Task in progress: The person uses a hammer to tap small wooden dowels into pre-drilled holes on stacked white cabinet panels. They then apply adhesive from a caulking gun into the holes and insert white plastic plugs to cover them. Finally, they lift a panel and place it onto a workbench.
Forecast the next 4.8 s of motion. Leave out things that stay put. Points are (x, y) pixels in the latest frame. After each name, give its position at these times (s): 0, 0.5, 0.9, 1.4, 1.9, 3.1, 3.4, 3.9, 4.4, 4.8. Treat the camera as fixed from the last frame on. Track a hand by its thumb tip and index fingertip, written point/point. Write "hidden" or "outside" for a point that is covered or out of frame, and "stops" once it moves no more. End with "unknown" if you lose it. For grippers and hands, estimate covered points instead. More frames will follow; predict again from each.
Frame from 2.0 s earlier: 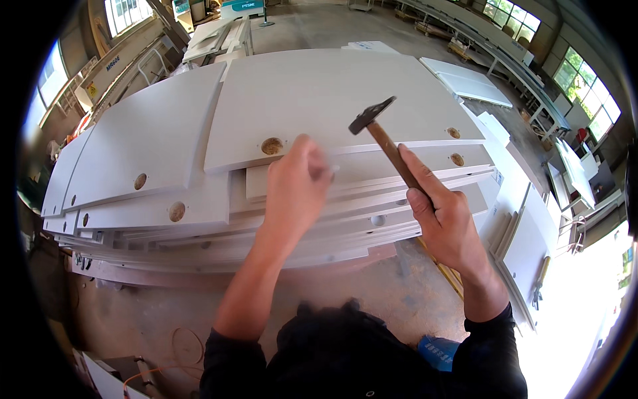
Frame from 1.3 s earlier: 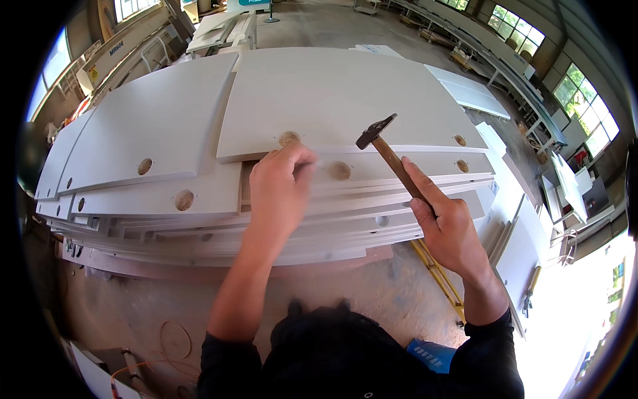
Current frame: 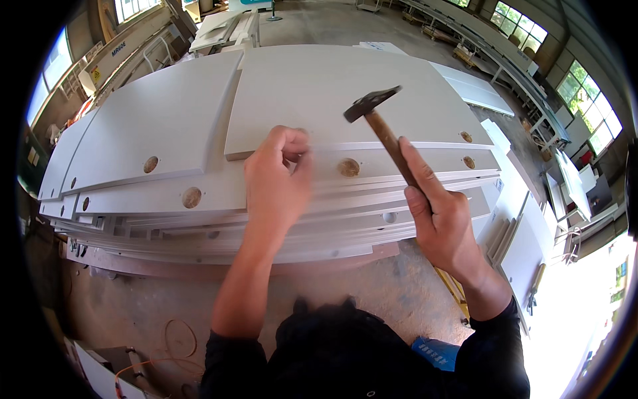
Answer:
wooden-handled hammer: (391, 147) (377, 169) (495, 170) (500, 169) (506, 162) (494, 172) (499, 168) (497, 176) (503, 173) (499, 167)
left hand: (309, 152)/(304, 144) (301, 160)/(301, 155) (438, 166)/(438, 162) (457, 157)/(460, 154) (461, 156)/(463, 150) (453, 153)/(455, 148) (451, 154)/(452, 151) (450, 155)/(450, 154) (449, 154)/(450, 154) (445, 156)/(448, 144)
right hand: (409, 193)/(402, 143) (405, 210)/(392, 168) (496, 205)/(501, 174) (508, 198)/(507, 173) (513, 190)/(513, 162) (507, 196)/(503, 169) (508, 197)/(505, 168) (507, 203)/(505, 178) (511, 200)/(509, 174) (508, 195)/(505, 167)

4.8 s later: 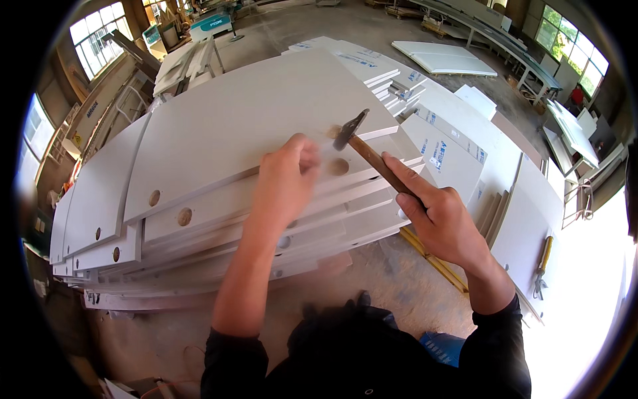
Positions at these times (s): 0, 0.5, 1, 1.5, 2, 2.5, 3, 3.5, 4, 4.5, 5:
wooden-handled hammer: (378, 165) (362, 160) (381, 138) (358, 176) (388, 168) (236, 318) (189, 358) (130, 345) (115, 329) (111, 334) (128, 347)
left hand: (312, 168)/(313, 152) (290, 174)/(294, 156) (291, 175)/(297, 156) (291, 177)/(294, 157) (309, 192)/(317, 175) (272, 355)/(268, 353) (210, 374)/(207, 372) (230, 398)/(231, 398) (93, 306)/(91, 304) (92, 283)/(91, 281) (87, 307)/(90, 309)
right hand: (407, 201)/(391, 162) (394, 197)/(374, 154) (396, 191)/(379, 146) (393, 202)/(366, 167) (407, 211)/(401, 174) (280, 359)/(281, 351) (193, 361)/(193, 355) (131, 345)/(130, 340) (113, 333)/(116, 328) (109, 337)/(113, 335) (127, 351)/(131, 349)

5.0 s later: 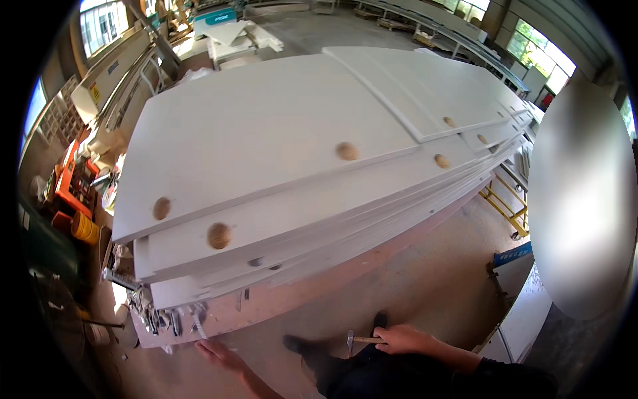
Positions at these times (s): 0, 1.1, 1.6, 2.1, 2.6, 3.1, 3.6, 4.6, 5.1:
wooden-handled hammer: (371, 340) (537, 210) (543, 140) (536, 111) (531, 106) stops
left hand: (203, 340)/(212, 342) (545, 117)/(544, 117) (515, 100)/(513, 100) stops
right hand: (376, 348)/(378, 338) (538, 214)/(535, 211) (545, 144)/(541, 136) (539, 120)/(537, 109) (534, 113)/(531, 103) stops

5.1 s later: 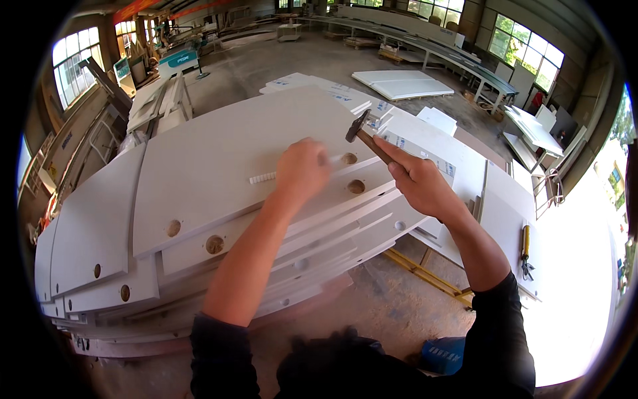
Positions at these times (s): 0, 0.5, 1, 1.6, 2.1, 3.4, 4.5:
wooden-handled hammer: (377, 149) (369, 161) (367, 155) (381, 267) (261, 385) (91, 335) hidden
strip of white plastic plugs: (267, 177) (267, 176) (256, 188) (327, 282) hidden hidden hidden
left hand: (322, 161)/(321, 160) (322, 159)/(321, 159) (303, 150)/(301, 151) (316, 286)/(316, 271) (229, 382)/(239, 369) outside (105, 386)/(110, 389)
right hand: (394, 166)/(377, 138) (384, 163)/(367, 137) (384, 164)/(367, 138) (369, 285)/(367, 277) (260, 393)/(251, 380) (98, 347)/(99, 342) (118, 386)/(121, 382)

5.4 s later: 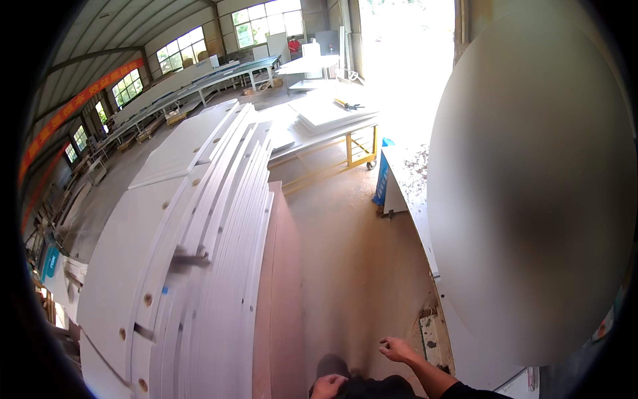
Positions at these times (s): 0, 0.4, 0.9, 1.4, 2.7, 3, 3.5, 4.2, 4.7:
yellow caulking gun: (345, 104) (345, 104) (345, 104) (343, 104) (254, 73) (253, 72) (245, 74) (257, 70) (256, 74)
left hand: (344, 378)/(343, 379) (343, 263)/(343, 268) (308, 206)/(309, 208) (316, 175)/(315, 182) (244, 73)/(247, 72) (243, 79)/(243, 79) (237, 85)/(237, 85) (250, 77)/(251, 76) (248, 83)/(251, 83)
right hand: (380, 350)/(382, 342) (384, 279)/(390, 274) (350, 147)/(356, 141) (346, 115)/(353, 108) (290, 64)/(285, 74) (284, 52)/(279, 59) (269, 47)/(270, 56) (285, 39)/(279, 49) (280, 38)/(279, 49)

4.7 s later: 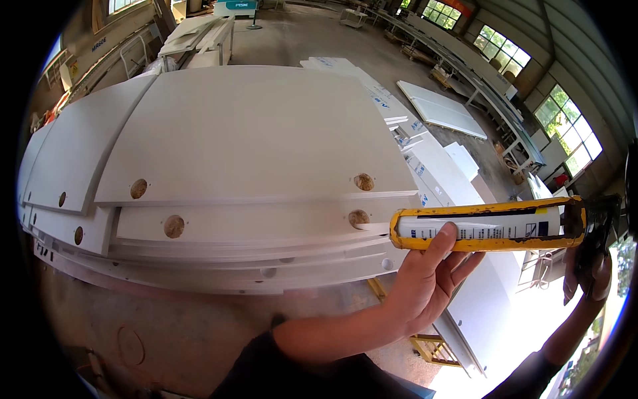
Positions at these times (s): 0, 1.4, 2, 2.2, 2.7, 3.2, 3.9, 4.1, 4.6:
yellow caulking gun: (495, 226) (318, 216) (172, 193) (177, 191) (249, 166) (103, 240) (115, 298) (52, 221) (55, 187)
left hand: (449, 224)/(457, 226) (191, 233)/(228, 223) (132, 183)/(165, 177) (142, 182)/(176, 179) (98, 183)/(139, 184) (71, 236)/(90, 233) (35, 244)/(53, 258) (33, 215)/(46, 208) (43, 196)/(56, 188)

